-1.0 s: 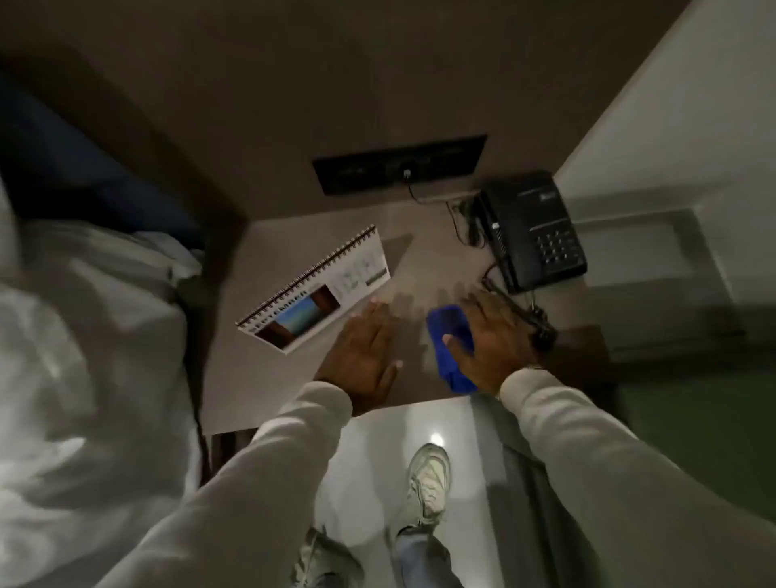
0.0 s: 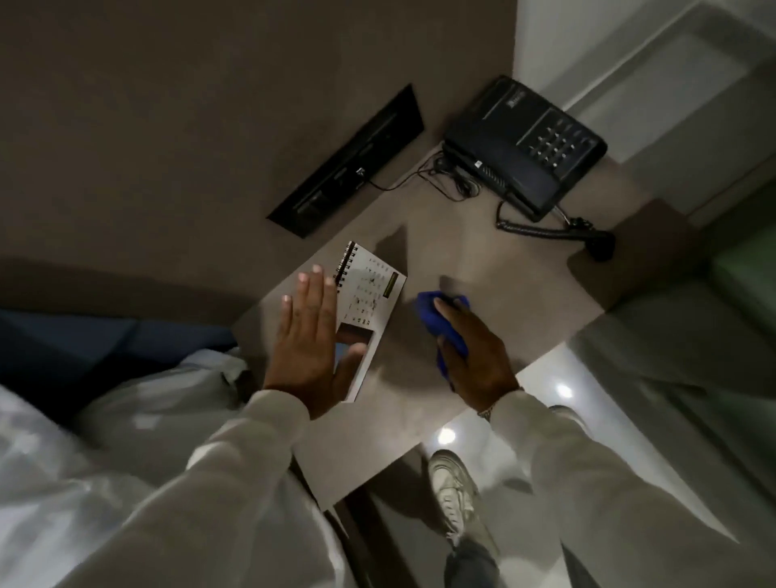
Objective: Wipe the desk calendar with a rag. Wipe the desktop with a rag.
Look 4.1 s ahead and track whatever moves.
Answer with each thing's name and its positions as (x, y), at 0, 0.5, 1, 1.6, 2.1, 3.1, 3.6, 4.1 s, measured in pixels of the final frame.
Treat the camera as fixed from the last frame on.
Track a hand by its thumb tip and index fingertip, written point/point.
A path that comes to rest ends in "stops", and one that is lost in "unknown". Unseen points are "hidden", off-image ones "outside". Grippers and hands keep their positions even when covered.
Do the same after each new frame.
blue rag: (441, 325) (390, 325) (368, 328) (374, 305) (362, 326) (489, 285) (494, 307) (497, 334)
spiral-bound desk calendar: (360, 323) (360, 328) (344, 328) (343, 328) (346, 327) (364, 318) stops
left hand: (363, 340)/(329, 280) (361, 339)/(340, 278) (364, 340)/(348, 277) (364, 343)/(347, 276) (362, 344)/(348, 277) (366, 341)/(329, 282) (305, 399)/(249, 388) (264, 416)/(297, 384)
right hand: (442, 341)/(440, 300) (387, 325)/(404, 293) (354, 339)/(373, 307) (363, 317)/(380, 285) (352, 335)/(371, 304) (508, 314)/(486, 289) (481, 345)/(487, 288) (365, 251)/(362, 256)

